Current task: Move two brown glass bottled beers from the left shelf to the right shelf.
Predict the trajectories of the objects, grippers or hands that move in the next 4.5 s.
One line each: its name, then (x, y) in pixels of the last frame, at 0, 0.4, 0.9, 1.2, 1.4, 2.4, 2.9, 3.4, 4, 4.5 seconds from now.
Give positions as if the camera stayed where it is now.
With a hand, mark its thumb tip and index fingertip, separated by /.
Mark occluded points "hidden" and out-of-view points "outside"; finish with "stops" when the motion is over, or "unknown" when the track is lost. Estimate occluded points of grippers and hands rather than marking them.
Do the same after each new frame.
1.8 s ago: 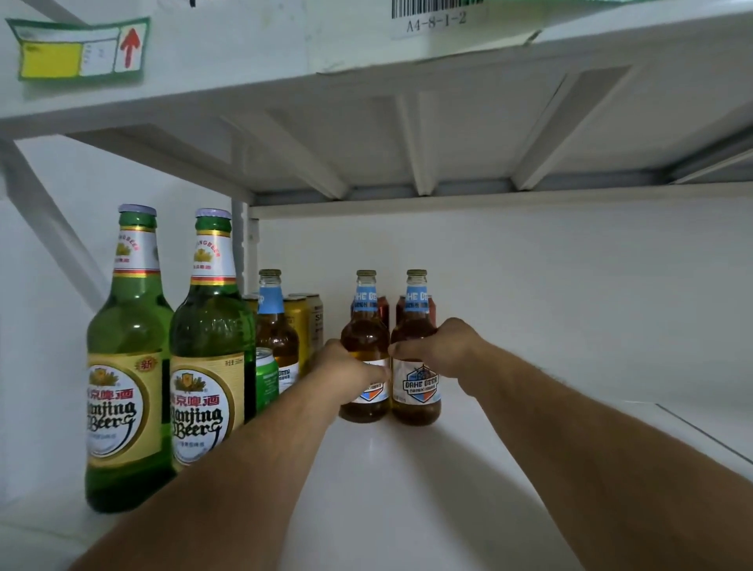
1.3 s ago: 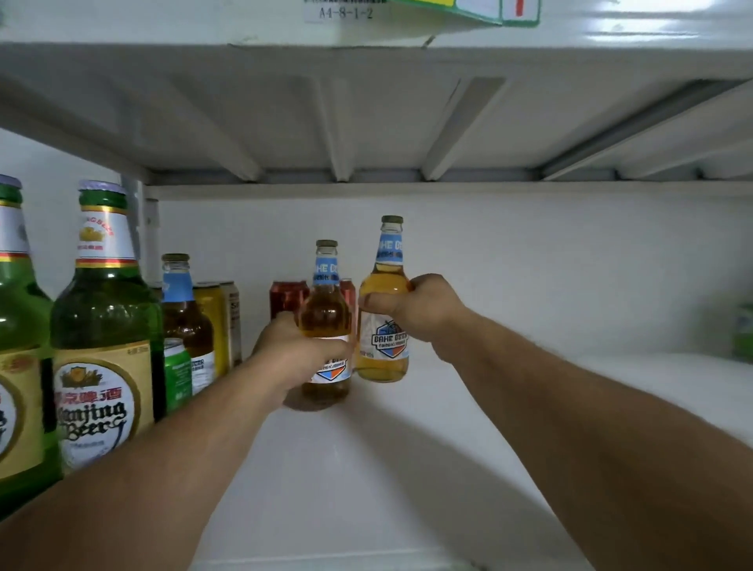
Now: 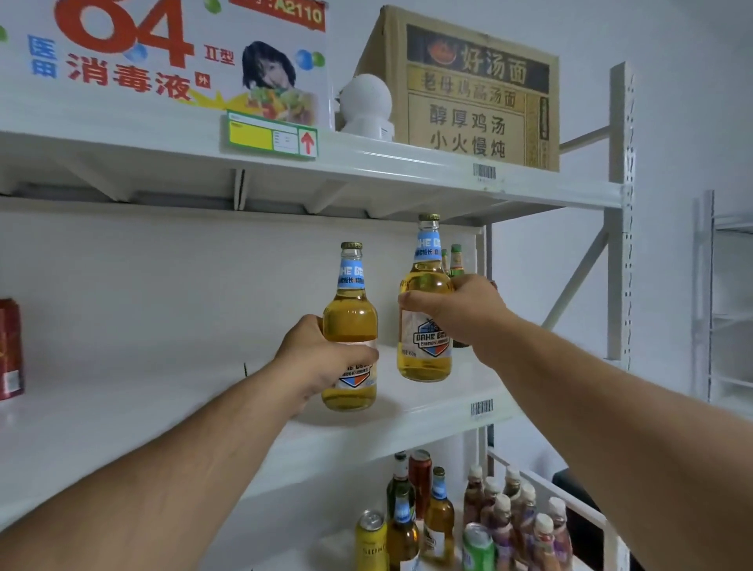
brown glass beer bottle with blue neck label: (349, 337) (382, 322) (377, 303) (376, 291) (370, 292) (366, 304) (373, 307) (403, 303) (415, 310) (409, 311)
brown glass beer bottle with blue neck label: (426, 308) (434, 303) (404, 286) (385, 286) (377, 294) (377, 313) (387, 310) (384, 302) stops
left hand: (380, 354)/(348, 332) (403, 338)/(375, 319) (387, 319)/(364, 307) (377, 303)/(357, 296) (371, 303)/(348, 298) (366, 320)/(345, 313) (375, 322)/(352, 316) (406, 320)/(384, 310) (416, 327)/(398, 317) (413, 328)/(394, 320)
right hand: (396, 300)/(422, 297) (413, 296)/(433, 293) (390, 280)/(409, 279) (374, 278)/(389, 280) (365, 288)/(384, 288) (370, 308)/(381, 305) (388, 302)/(403, 304) (417, 323)/(418, 309) (425, 339)/(432, 338) (421, 339)/(433, 339)

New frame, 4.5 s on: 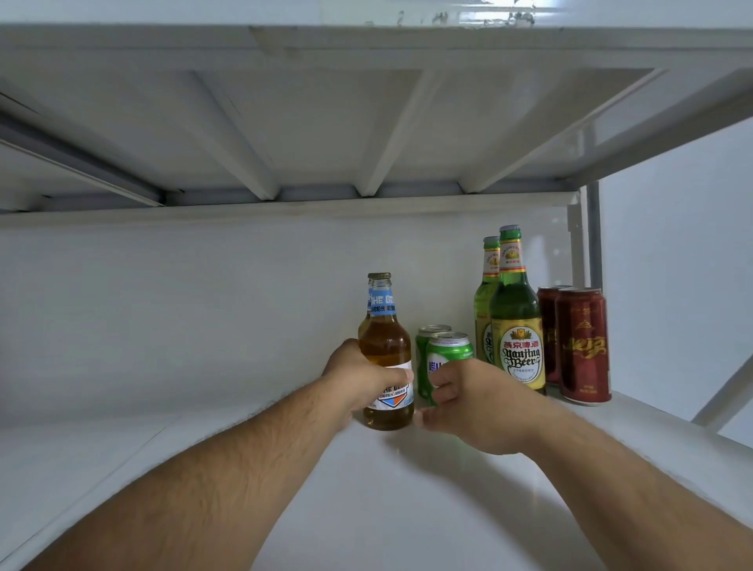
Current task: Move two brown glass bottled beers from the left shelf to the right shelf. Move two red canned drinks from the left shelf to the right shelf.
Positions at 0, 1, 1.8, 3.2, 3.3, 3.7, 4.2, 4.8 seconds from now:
left hand: (416, 382)/(393, 361) (249, 431)/(238, 372) outside outside outside outside outside outside
right hand: (410, 416)/(435, 416) (260, 440)/(293, 387) outside outside outside outside outside outside

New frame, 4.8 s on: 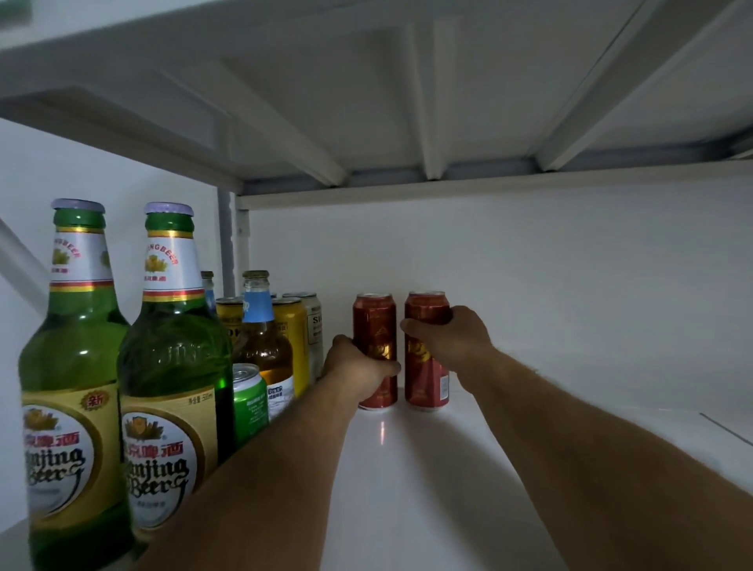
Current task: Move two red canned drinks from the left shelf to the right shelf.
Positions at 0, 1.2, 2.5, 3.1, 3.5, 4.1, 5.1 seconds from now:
tall red drink can: (375, 351) outside hidden hidden hidden hidden hidden
tall red drink can: (427, 350) outside hidden hidden outside outside outside
left hand: (404, 369)/(363, 347) outside unknown
right hand: (403, 321)/(417, 326) outside unknown

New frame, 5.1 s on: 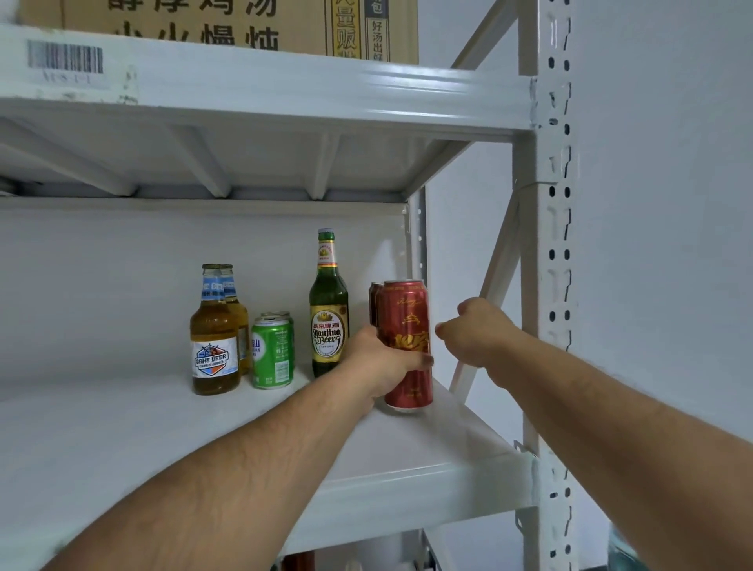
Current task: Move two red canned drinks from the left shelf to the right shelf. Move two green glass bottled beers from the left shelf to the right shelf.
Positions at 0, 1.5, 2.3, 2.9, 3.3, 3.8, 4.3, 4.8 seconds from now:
left hand: (437, 364)/(407, 339) (206, 416)/(193, 364) unknown
right hand: (452, 329)/(457, 324) (180, 425)/(222, 371) unknown

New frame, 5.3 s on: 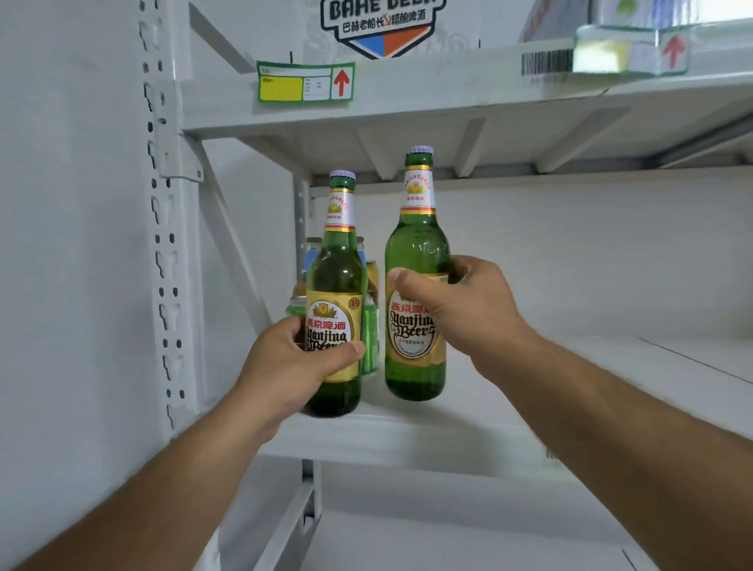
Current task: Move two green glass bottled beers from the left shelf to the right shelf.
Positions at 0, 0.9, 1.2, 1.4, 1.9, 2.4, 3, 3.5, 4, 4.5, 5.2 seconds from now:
green glass Yanjing beer bottle: (335, 306) outside outside outside outside outside outside outside outside outside outside
green glass Yanjing beer bottle: (416, 285) outside outside outside outside outside outside outside outside outside outside
left hand: (362, 348)/(343, 327) outside outside outside outside outside outside outside outside outside outside
right hand: (393, 271)/(406, 272) outside outside outside outside outside outside outside outside outside outside

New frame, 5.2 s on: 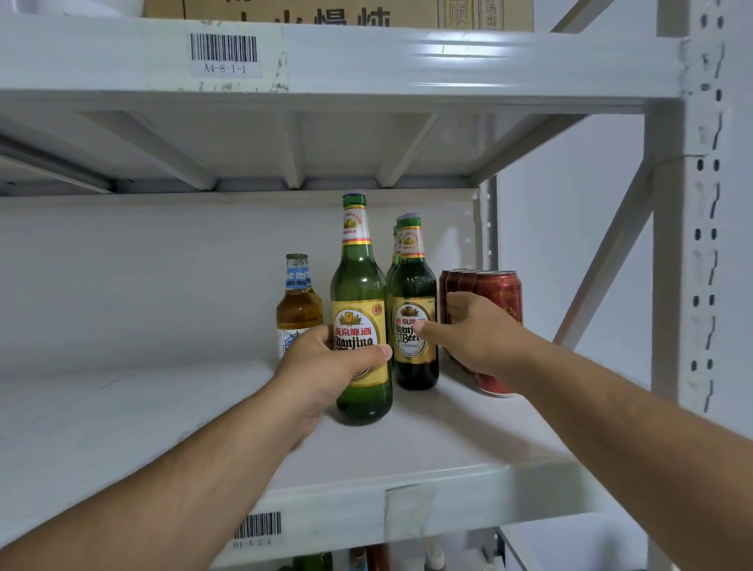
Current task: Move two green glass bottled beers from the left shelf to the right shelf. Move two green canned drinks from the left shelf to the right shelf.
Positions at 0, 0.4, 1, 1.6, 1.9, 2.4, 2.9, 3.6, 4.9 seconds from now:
green glass Yanjing beer bottle: (359, 320) (417, 314) (418, 317) (411, 314) (411, 314) hidden hidden hidden hidden
left hand: (393, 353)/(369, 335) (455, 347)/(420, 331) (455, 353)/(418, 339) (294, 401)/(272, 351) (48, 456)/(31, 385) outside outside outside outside
right hand: (414, 321)/(425, 312) (440, 349)/(457, 344) (439, 380)/(445, 353) (309, 423)/(321, 358) (49, 465)/(111, 386) outside unknown

